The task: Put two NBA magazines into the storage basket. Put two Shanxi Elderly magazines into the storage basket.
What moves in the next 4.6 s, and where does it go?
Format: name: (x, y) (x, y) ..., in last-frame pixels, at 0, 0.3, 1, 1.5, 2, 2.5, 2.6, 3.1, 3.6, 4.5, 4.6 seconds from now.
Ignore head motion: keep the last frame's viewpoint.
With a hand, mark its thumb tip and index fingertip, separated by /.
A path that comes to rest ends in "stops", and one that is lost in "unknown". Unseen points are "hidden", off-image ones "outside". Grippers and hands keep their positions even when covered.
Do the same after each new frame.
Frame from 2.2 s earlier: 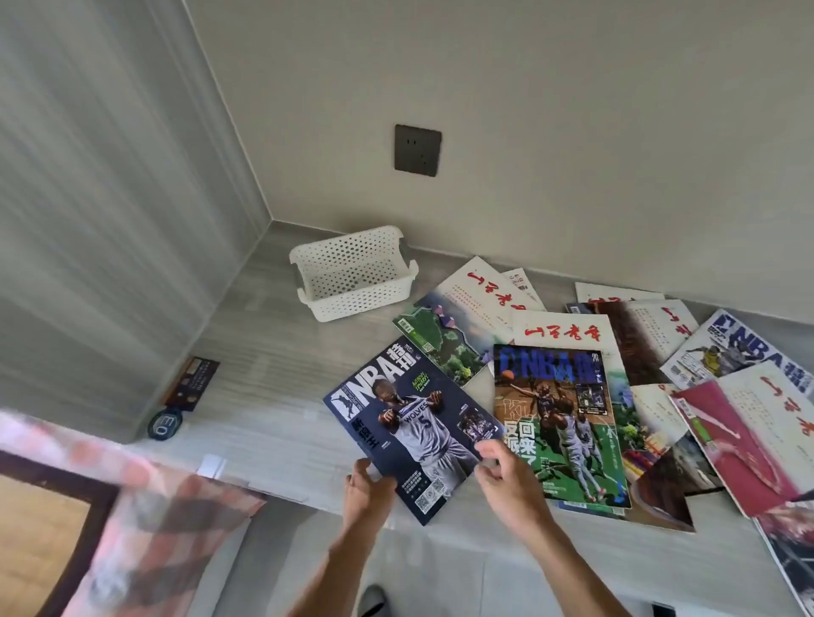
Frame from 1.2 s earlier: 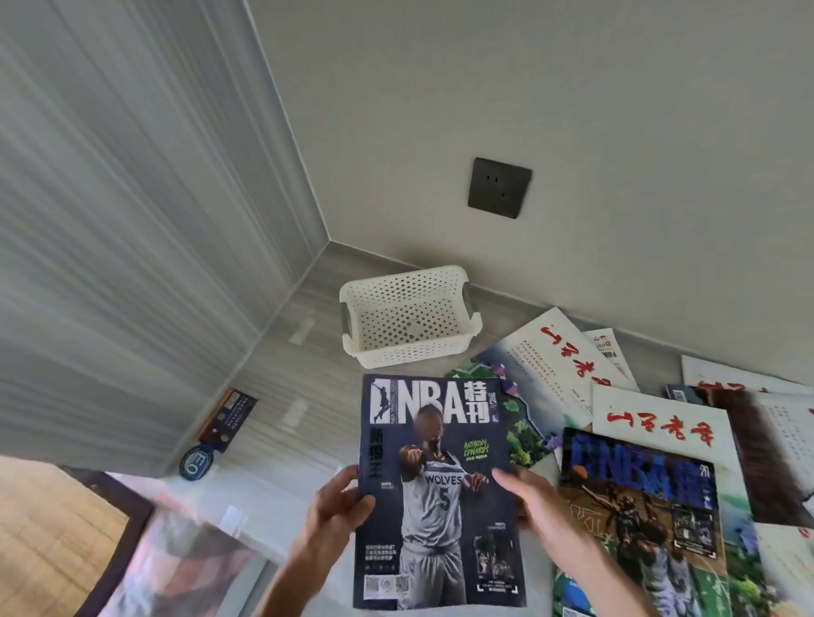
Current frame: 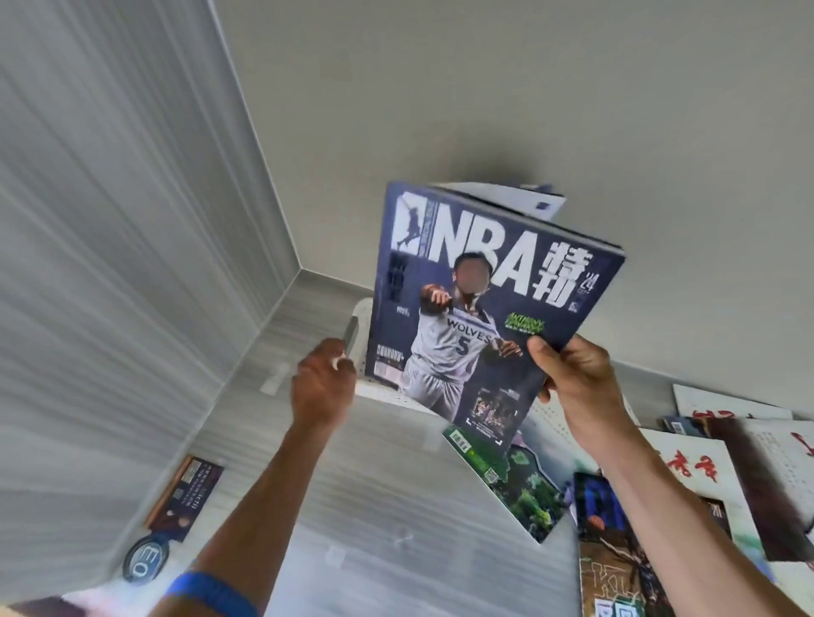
navy NBA magazine with Wolves player: (473, 318) (439, 347) (436, 278) (440, 288) (429, 295) (429, 295) (429, 295) (429, 295) (429, 295) hidden hidden
white perforated plastic basket: (369, 369) (380, 373) (411, 384) stops
Shanxi Elderly magazine with green landscape: (521, 471) (521, 471) (521, 471) (521, 471) (536, 435) (551, 447) (555, 459) (531, 360) (426, 297) (433, 301) (433, 301)
NBA magazine with green and brown court cover: (623, 553) (623, 553) (623, 553) (623, 553) (623, 553) (623, 553) (623, 553) (623, 553) (623, 553) (623, 553) outside
left hand: (354, 364)/(350, 344) (374, 368)/(382, 335) (372, 285)/(383, 270) (389, 300)/(385, 284) (479, 510)/(486, 469) (484, 467)/(473, 448) (495, 473)/(493, 460) (441, 418)/(447, 395) (395, 320)/(384, 306) (555, 564)/(572, 548) outside/(597, 605)
right hand: (528, 346)/(520, 340) (496, 367)/(492, 349) (486, 296)/(484, 298) (476, 313)/(489, 293) (559, 495)/(579, 500) (561, 512)/(578, 503) (574, 522)/(588, 512) (569, 402)/(572, 406) (476, 327)/(471, 321) outside/(705, 598) outside

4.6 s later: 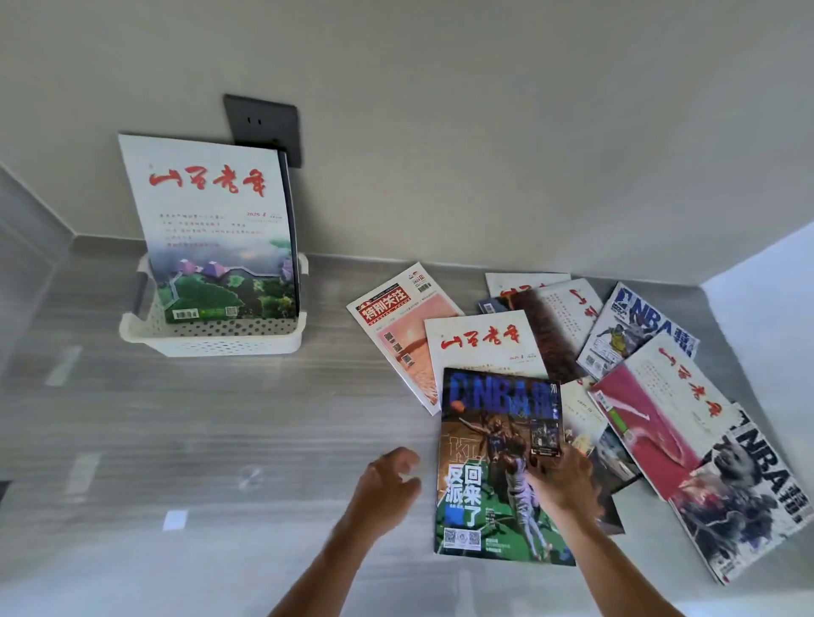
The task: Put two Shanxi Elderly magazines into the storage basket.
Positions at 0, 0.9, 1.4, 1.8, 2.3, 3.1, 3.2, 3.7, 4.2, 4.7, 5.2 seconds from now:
NBA magazine with green and brown court cover: (502, 464) (477, 434) (429, 425) (337, 380) (284, 403) (218, 253) (221, 249) (150, 197) stops
Shanxi Elderly magazine with green landscape: (485, 346) (485, 346) (485, 346) (485, 346) (485, 346) (485, 346) (485, 346) (485, 346) (476, 398) (371, 385) (213, 198)
left hand: (412, 483)/(423, 464) (384, 452)/(381, 442) (369, 460)/(375, 426) (264, 447)/(268, 425) (170, 406)/(191, 377) (123, 229)/(133, 221) (125, 228)/(130, 223) (368, 415)/(377, 396) (442, 438)/(441, 426) (306, 455)/(307, 413) (106, 253)/(117, 235)
right hand: (520, 471)/(555, 455) (470, 420)/(470, 413) (485, 395)/(481, 367) (410, 363)/(393, 363) (362, 419)/(351, 366) (282, 255)/(269, 248) (279, 253)/(273, 239) (465, 401)/(467, 387) (518, 423)/(518, 404) (413, 401)/(406, 383) (272, 241)/(264, 225)

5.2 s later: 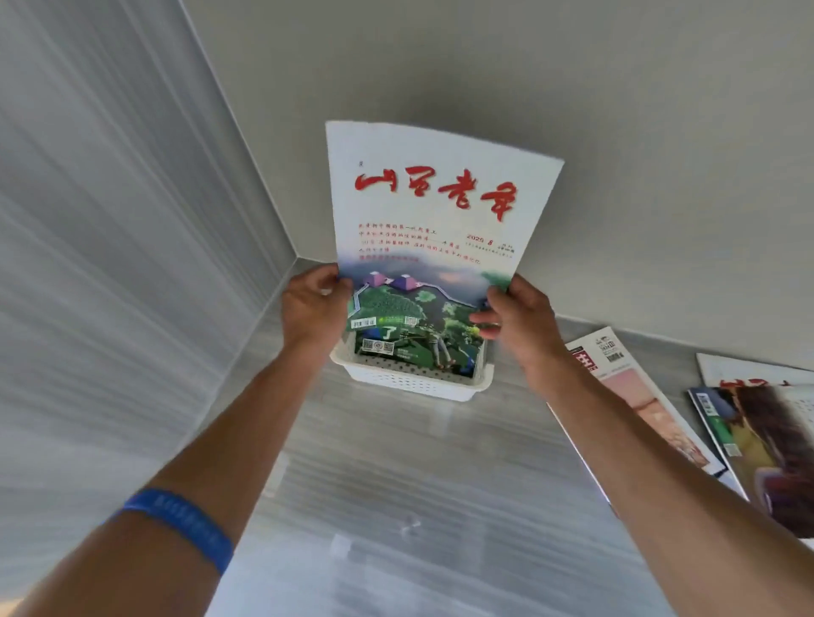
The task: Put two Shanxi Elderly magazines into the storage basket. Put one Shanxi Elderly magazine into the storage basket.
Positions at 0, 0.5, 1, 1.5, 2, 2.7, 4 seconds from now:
Shanxi Elderly magazine with green landscape: (430, 242) (425, 285) (444, 287) (444, 287) (444, 287) (444, 287) (460, 211)
Shanxi Elderly magazine with brown forest: (763, 452) (763, 452) (763, 452) (771, 438) (659, 458) (560, 493) (434, 293)
left hand: (346, 285)/(356, 270) (393, 335)/(380, 303) (526, 487)/(519, 439) (555, 554)/(550, 476) (566, 505)/(548, 469) (508, 505)/(506, 457) (373, 276)/(372, 264)
right hand: (489, 292)/(481, 275) (465, 360)/(487, 312) (638, 495)/(637, 462) (760, 519)/(779, 491) (711, 548)/(693, 539) (620, 507)/(617, 485) (475, 298)/(481, 280)

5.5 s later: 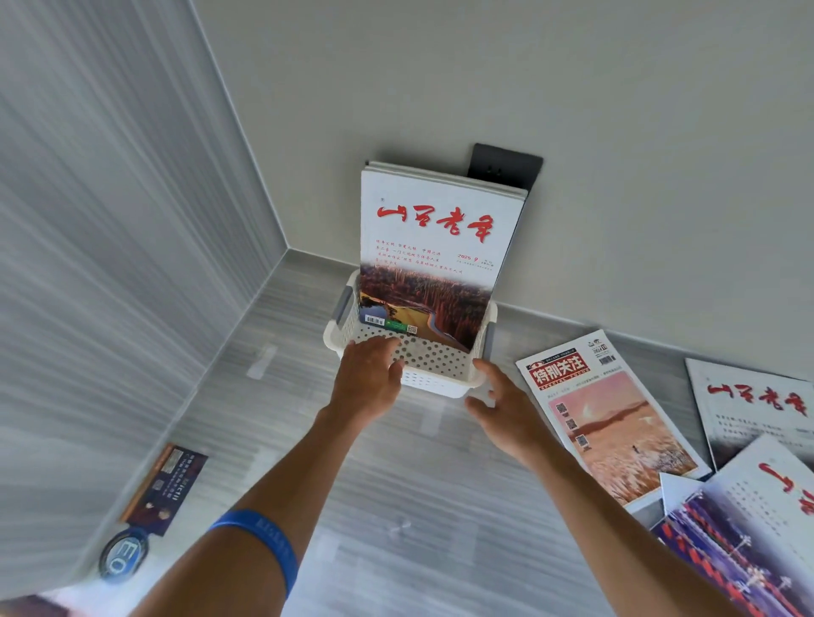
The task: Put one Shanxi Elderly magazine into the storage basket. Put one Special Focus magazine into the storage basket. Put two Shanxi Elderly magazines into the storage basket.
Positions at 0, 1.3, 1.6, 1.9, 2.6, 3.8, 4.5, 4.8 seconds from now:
Special Focus magazine with peach cover: (610, 420) (592, 432) (621, 431) (540, 382) (417, 282) (431, 291) stops
Shanxi Elderly magazine with purple night scene: (750, 534) (750, 534) (750, 534) (750, 534) hidden (726, 544) (703, 545) (619, 489)
left hand: (402, 360)/(400, 341) (582, 471)/(582, 455) (592, 481)/(610, 460) (474, 434)/(490, 415) (380, 283)/(375, 268) (688, 568)/(690, 527) (661, 532)/(674, 539) (568, 512)/(568, 496)
right hand: (466, 398)/(472, 358) (620, 493)/(614, 466) (623, 489)/(629, 446) (591, 406)/(595, 398) (463, 307)/(462, 296) outside/(788, 611) (747, 613)/(750, 590) (699, 523)/(698, 507)

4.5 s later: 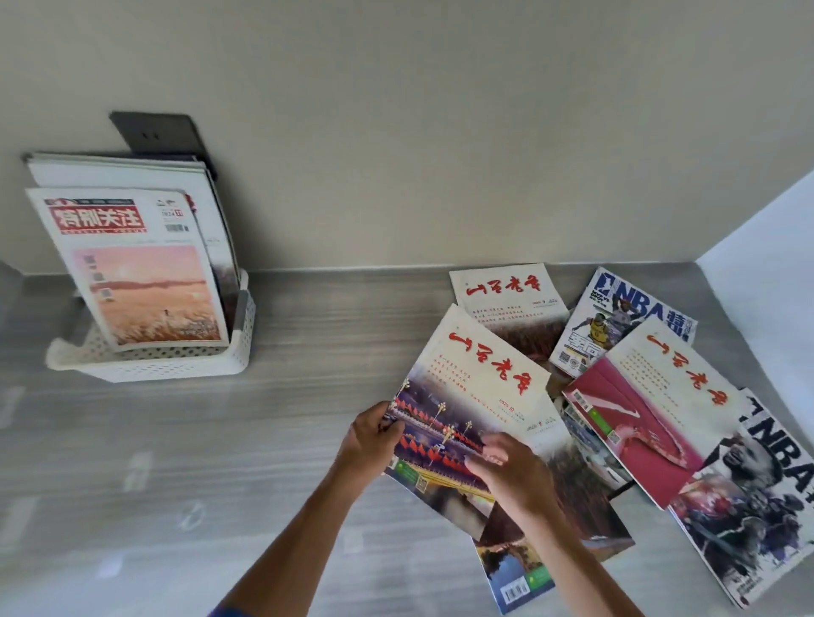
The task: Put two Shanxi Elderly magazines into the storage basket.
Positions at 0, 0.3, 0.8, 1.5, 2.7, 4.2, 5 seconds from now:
Shanxi Elderly magazine with purple night scene: (460, 417) (364, 402) (53, 256) (100, 266) (133, 302) (133, 302) hidden
Shanxi Elderly magazine with brown forest: (553, 515) (553, 515) (553, 515) (553, 515) (501, 477) (119, 234) (149, 268)
left hand: (400, 421)/(411, 423) (287, 437)/(298, 423) outside/(1, 293) (46, 303)/(74, 290) (454, 509)/(461, 512) (3, 266)/(20, 264) (229, 393)/(222, 346)
right hand: (467, 456)/(479, 438) (423, 402)/(430, 389) (183, 241)/(168, 240) (177, 284)/(166, 245) (551, 488)/(574, 472) (177, 252)/(160, 256) (266, 379)/(290, 348)

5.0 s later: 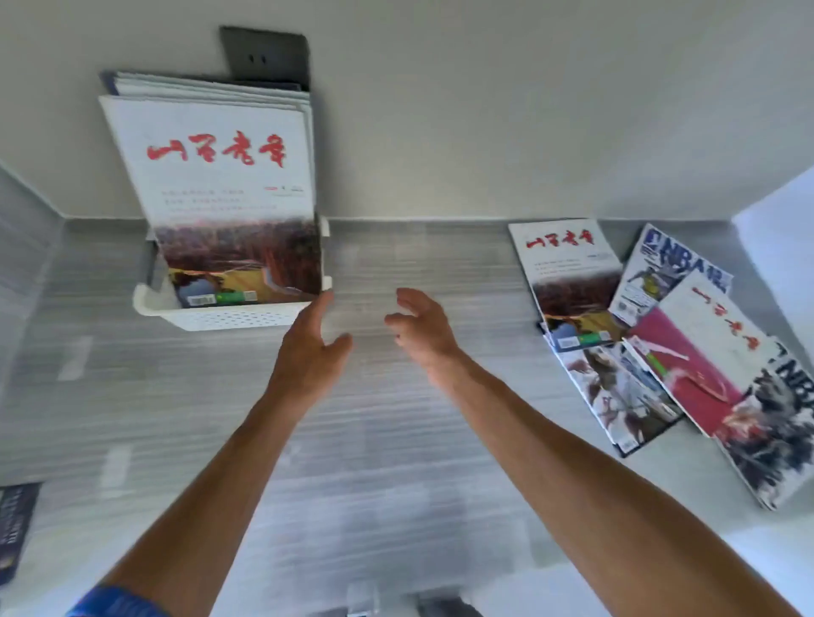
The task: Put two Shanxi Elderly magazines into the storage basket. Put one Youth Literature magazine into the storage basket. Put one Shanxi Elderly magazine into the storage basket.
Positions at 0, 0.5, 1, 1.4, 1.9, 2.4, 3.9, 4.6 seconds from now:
Youth Literature magazine with woman on cover: (617, 394) (591, 387) (531, 418) (514, 411) (410, 361) (234, 180) (292, 222) (292, 222)
Shanxi Elderly magazine with brown forest: (572, 282) (572, 282) (572, 282) (572, 282) (572, 282) (572, 282) (563, 293) (512, 353)
left hand: (349, 338)/(333, 291) (560, 410)/(551, 371) (552, 427)/(543, 403) (527, 413)/(527, 392) (386, 373)/(388, 353) (154, 193)/(154, 175) (509, 371)/(500, 340) (504, 384)/(476, 375)
right hand: (381, 324)/(391, 296) (586, 440)/(606, 398) (548, 472)/(537, 439) (564, 453)/(559, 428) (470, 353)/(470, 341) (303, 166)/(293, 162) (543, 358)/(555, 336) (513, 438)/(494, 412)

